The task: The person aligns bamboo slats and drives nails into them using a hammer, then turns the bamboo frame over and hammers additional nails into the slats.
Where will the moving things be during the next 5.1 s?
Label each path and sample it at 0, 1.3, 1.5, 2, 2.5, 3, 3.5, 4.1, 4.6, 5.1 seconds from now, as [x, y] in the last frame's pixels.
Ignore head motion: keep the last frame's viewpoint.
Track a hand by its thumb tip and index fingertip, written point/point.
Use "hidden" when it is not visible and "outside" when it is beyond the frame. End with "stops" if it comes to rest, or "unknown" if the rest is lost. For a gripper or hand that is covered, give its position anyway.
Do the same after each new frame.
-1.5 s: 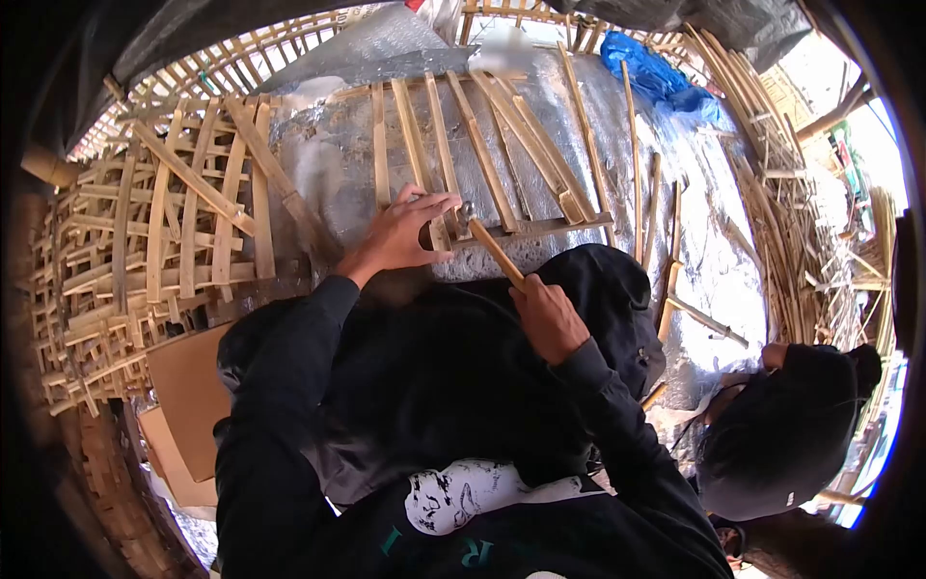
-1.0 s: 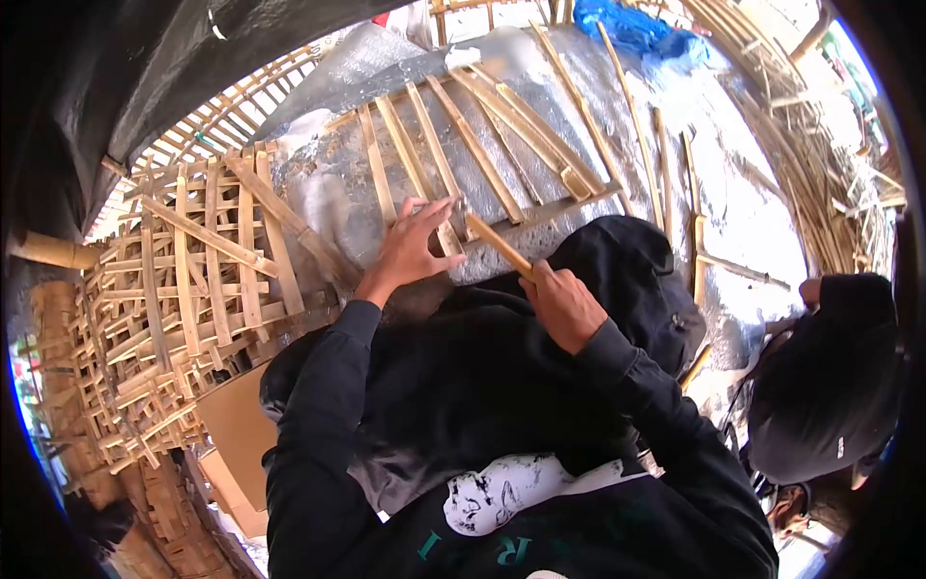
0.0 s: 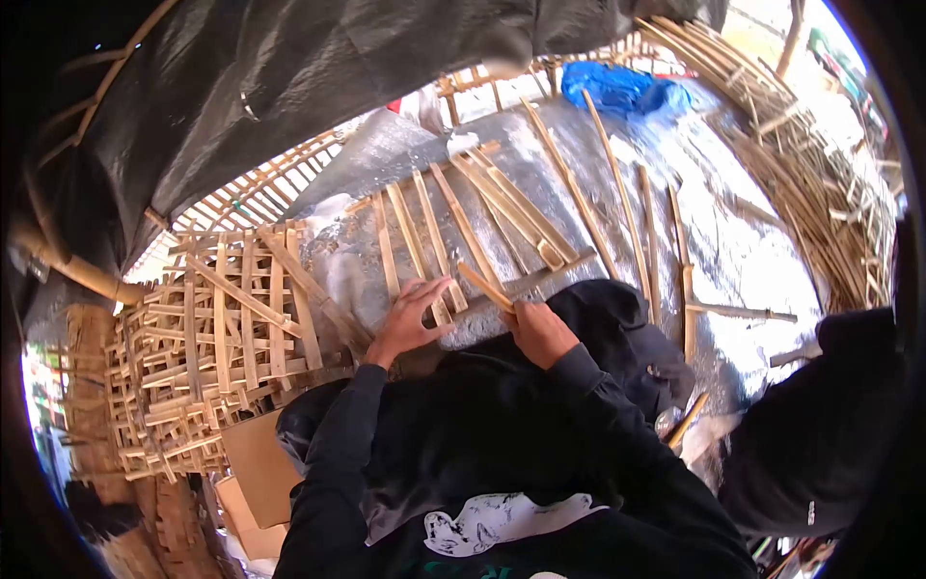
hammer with wooden handle: [483, 285] [504, 176] [505, 176] [509, 178] [512, 181] [520, 181] [508, 201] [491, 231] [479, 236] [478, 235]
left hand: [449, 326]/[446, 278] [508, 186]/[508, 177] [503, 188]/[502, 186] [508, 192]/[504, 189] [510, 178]/[503, 184] [446, 178]/[452, 190] [349, 307]/[345, 312] [389, 308]/[386, 309] [385, 300]/[377, 297] [374, 293]/[369, 295]
right hand: [502, 317]/[517, 319] [513, 213]/[523, 220] [515, 214]/[523, 221] [513, 212]/[523, 220] [514, 211]/[525, 222] [521, 215]/[530, 223] [506, 240]/[526, 247] [494, 278]/[512, 271] [494, 279]/[503, 269] [487, 278]/[501, 270]

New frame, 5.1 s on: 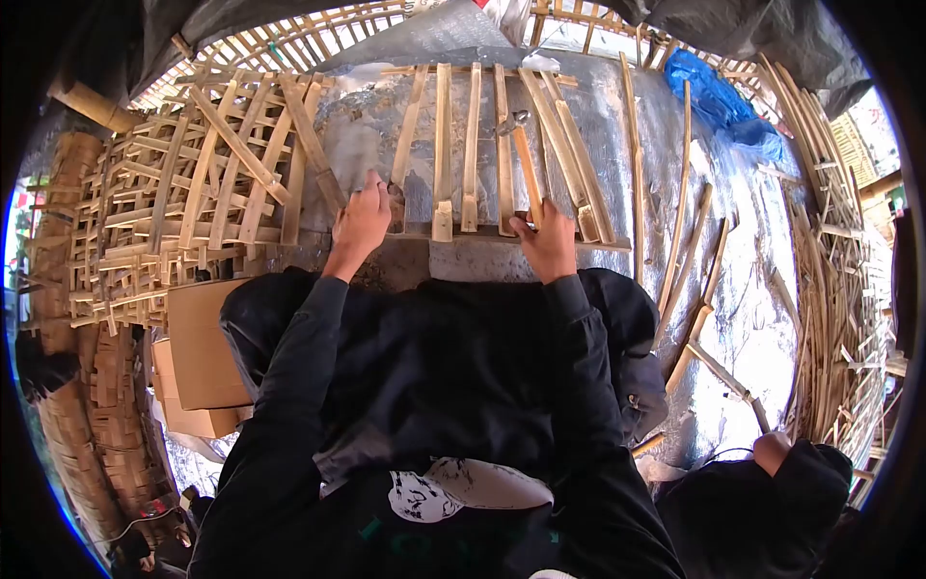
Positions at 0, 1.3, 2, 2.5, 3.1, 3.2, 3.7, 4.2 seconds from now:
hammer with wooden handle: [527, 168] [530, 175] [510, 180] [496, 181] [499, 186] [497, 185] [505, 184] [512, 185]
left hand: [383, 184]/[376, 184] [375, 188]/[370, 188] [414, 191]/[409, 189] [484, 227]/[484, 218] [479, 231]/[476, 225] [479, 231]/[477, 225] [484, 233]/[483, 226] [477, 231]/[468, 227]
right hand: [516, 219]/[535, 216] [521, 221]/[539, 227] [504, 227]/[522, 220] [498, 235]/[514, 214] [494, 236]/[518, 224] stops

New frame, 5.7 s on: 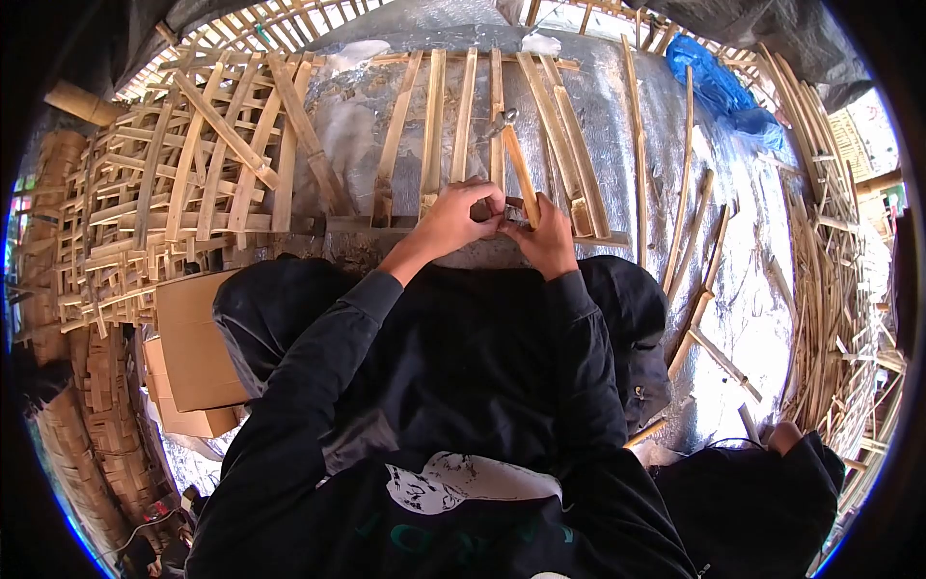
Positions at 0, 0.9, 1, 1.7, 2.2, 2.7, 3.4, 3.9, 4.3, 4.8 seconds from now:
hammer with wooden handle: [519, 168] [519, 170] [519, 170] [518, 169] [530, 168] [541, 230] [537, 242] [541, 240] [534, 246] [534, 249]
left hand: [499, 219]/[497, 209] [496, 219]/[487, 186] [496, 220]/[489, 186] [497, 222]/[490, 186] [497, 222]/[485, 189] [498, 222]/[486, 191] [496, 224]/[488, 193] [489, 218]/[492, 197] [479, 218]/[484, 208] [470, 241]/[488, 212]
right hand: [500, 228]/[525, 212] [500, 226]/[524, 210] [500, 226]/[523, 210] [499, 225]/[522, 209] [525, 213]/[539, 216] [553, 280]/[567, 286] [554, 287]/[569, 292] [553, 288]/[566, 297] [548, 292]/[561, 297] [541, 294]/[556, 304]

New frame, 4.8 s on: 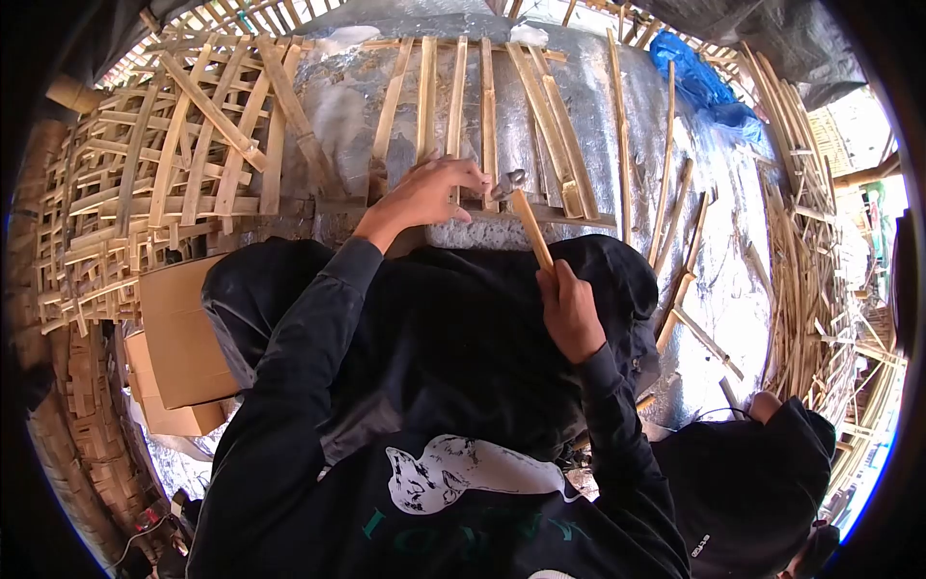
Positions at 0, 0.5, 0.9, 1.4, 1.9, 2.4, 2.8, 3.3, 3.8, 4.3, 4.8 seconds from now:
left hand: [465, 221]/[483, 192] [487, 209]/[483, 190] [494, 195]/[484, 188] [486, 190]/[487, 182] [486, 197]/[492, 183] [481, 203]/[491, 190] [471, 191]/[499, 182] [471, 197]/[494, 188] [493, 198]/[502, 182] [493, 198]/[493, 190] [489, 201]/[487, 196]

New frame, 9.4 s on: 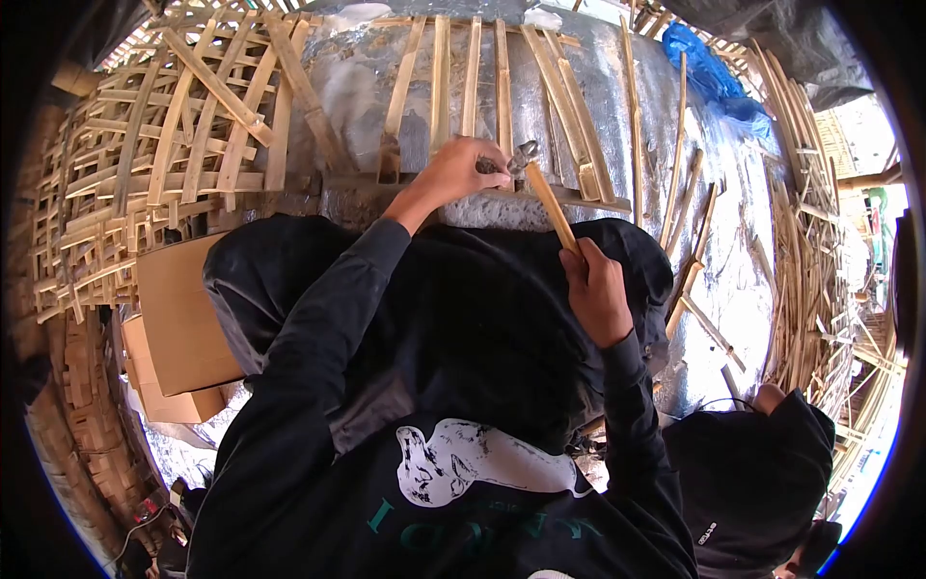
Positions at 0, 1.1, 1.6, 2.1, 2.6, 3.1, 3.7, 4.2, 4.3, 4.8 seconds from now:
left hand: [506, 181]/[503, 173] [495, 172]/[505, 158] [491, 176]/[509, 157] [516, 180]/[514, 167] [510, 176]/[515, 164] [505, 171]/[507, 165] [508, 182]/[507, 169] [505, 192]/[504, 147] stops
right hand: [561, 251]/[575, 261] [555, 257]/[568, 271] [553, 259]/[561, 273] [558, 256]/[554, 281] [553, 254]/[550, 272] [553, 256]/[548, 275] [552, 258]/[552, 278] [564, 240]/[575, 249] [563, 237]/[575, 247] [569, 234]/[579, 240]

